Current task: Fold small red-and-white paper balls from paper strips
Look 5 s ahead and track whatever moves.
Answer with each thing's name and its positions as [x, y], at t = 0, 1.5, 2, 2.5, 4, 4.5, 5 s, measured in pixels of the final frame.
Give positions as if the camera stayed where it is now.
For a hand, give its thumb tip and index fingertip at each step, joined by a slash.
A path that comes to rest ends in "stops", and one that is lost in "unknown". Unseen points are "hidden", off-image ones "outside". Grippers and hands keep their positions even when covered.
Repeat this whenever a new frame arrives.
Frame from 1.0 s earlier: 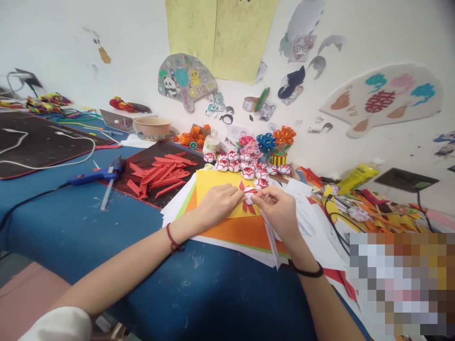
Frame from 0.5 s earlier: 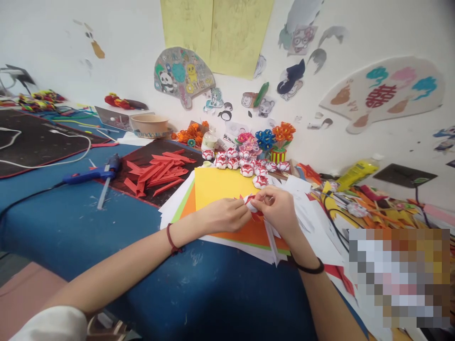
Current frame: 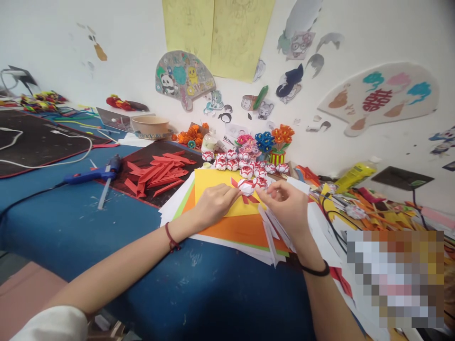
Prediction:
right hand: [254, 191]/[265, 196] [250, 196]/[251, 204] [248, 198]/[247, 206] [247, 198]/[247, 206] [259, 196]/[254, 189] [264, 188]/[260, 187] [262, 188]/[259, 184]

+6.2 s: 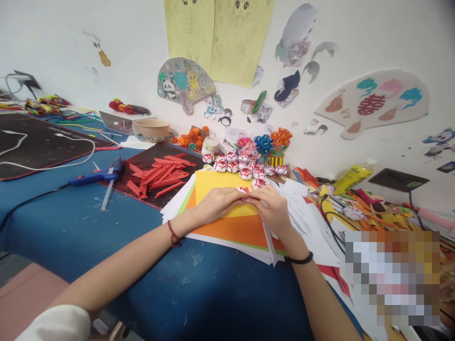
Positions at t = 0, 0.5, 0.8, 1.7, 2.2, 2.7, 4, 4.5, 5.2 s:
red-and-white woven paper strip ball: [245, 193] [245, 192] [245, 187] [241, 191] [243, 197] [243, 197] [242, 200] stops
left hand: [242, 203]/[248, 198] [241, 198]/[246, 196] [245, 197]/[245, 196] [239, 201]/[236, 202] [240, 209]/[234, 210] [242, 206]/[237, 207] [237, 197]/[240, 199] [235, 194]/[239, 198] [243, 198]/[240, 201]
right hand: [248, 199]/[244, 196] [248, 197]/[244, 194] [249, 196]/[247, 198] [245, 201]/[243, 205] [248, 207]/[245, 214] [249, 205]/[246, 211] [248, 202]/[245, 207] [246, 204]/[246, 208] [249, 201]/[248, 205]

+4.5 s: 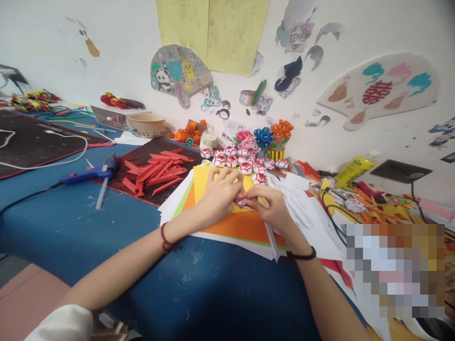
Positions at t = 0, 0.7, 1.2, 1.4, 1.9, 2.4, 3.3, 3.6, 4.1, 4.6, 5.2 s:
left hand: [235, 190]/[239, 194] [243, 193]/[240, 197] [246, 196]/[243, 198] [246, 192]/[243, 195] [245, 190]/[242, 192] [247, 191]/[244, 194] [244, 188]/[239, 191] [242, 185]/[237, 190] [238, 184]/[235, 188] stops

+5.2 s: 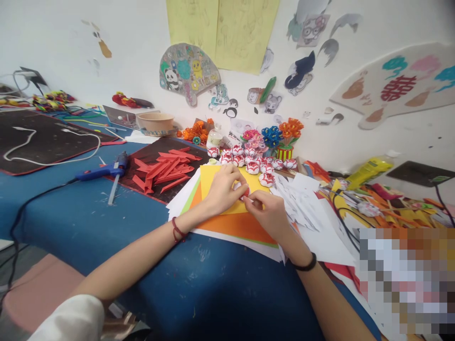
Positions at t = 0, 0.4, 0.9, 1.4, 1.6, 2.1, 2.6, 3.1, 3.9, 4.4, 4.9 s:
red-and-white woven paper strip ball: [244, 195] [254, 194] [255, 196] [253, 195] [253, 194] [259, 194] [259, 190] [255, 186] [257, 190] [255, 189] [254, 186]
left hand: [246, 183]/[245, 188] [253, 182]/[249, 187] [253, 187]/[250, 189] [252, 187]/[247, 189] [250, 179]/[247, 178] [260, 202]/[261, 199] [254, 192]/[255, 193] [252, 189]/[246, 194] [258, 196]/[254, 197] [258, 191]/[252, 195] [254, 195]/[252, 195]
right hand: [246, 198]/[252, 205] [246, 202]/[250, 179] [246, 205]/[247, 183] [244, 206]/[245, 183] [245, 204]/[251, 173] [249, 201]/[252, 173] [250, 196]/[255, 173] [257, 191]/[256, 191] [259, 193]/[259, 194] [260, 191]/[257, 192] [260, 192]/[259, 197]

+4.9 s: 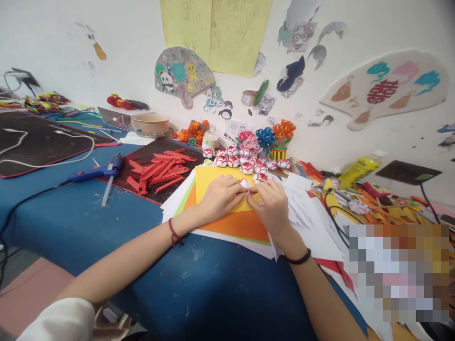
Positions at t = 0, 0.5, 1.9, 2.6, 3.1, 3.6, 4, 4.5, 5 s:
red-and-white woven paper strip ball: [246, 186] [244, 186] [242, 192] [247, 190] [248, 197] [242, 188] [243, 192] stops
left hand: [246, 194]/[244, 194] [243, 192]/[244, 191] [239, 198]/[239, 200] [245, 189]/[241, 191] [246, 190]/[243, 193] [241, 183]/[238, 187] [241, 186]/[239, 192] [247, 184]/[240, 188] [241, 182]/[237, 186]
right hand: [252, 192]/[251, 197] [248, 193]/[246, 196] [247, 197]/[245, 203] [253, 187]/[251, 190] [254, 187]/[251, 194] [246, 187]/[247, 189] [246, 189]/[248, 187] [252, 187]/[240, 179] [241, 200]/[239, 177]

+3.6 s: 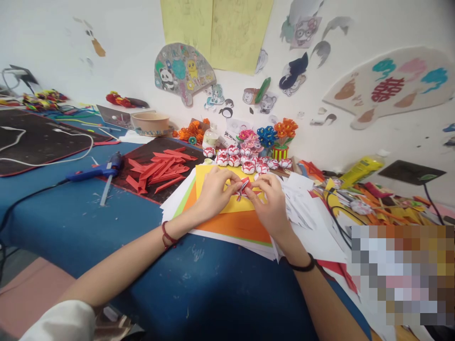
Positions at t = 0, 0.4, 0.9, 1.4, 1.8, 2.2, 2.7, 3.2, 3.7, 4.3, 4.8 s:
red-and-white woven paper strip ball: [244, 189] [245, 192] [246, 192] [246, 195] [245, 196] [245, 196] [253, 195] [254, 194] stops
left hand: [243, 183]/[239, 187] [243, 186]/[240, 192] [249, 184]/[242, 189] [242, 183]/[238, 186] [240, 187]/[239, 191] [234, 178]/[231, 175] [251, 197]/[251, 195] stops
right hand: [248, 187]/[248, 190] [247, 189]/[249, 188] [254, 187]/[241, 179] [243, 200]/[241, 177] [241, 204]/[240, 178] [239, 204]/[241, 179] [239, 200]/[243, 179] [241, 198]/[243, 182] [241, 197]/[244, 181] [241, 197]/[244, 180] [246, 195]/[245, 179]

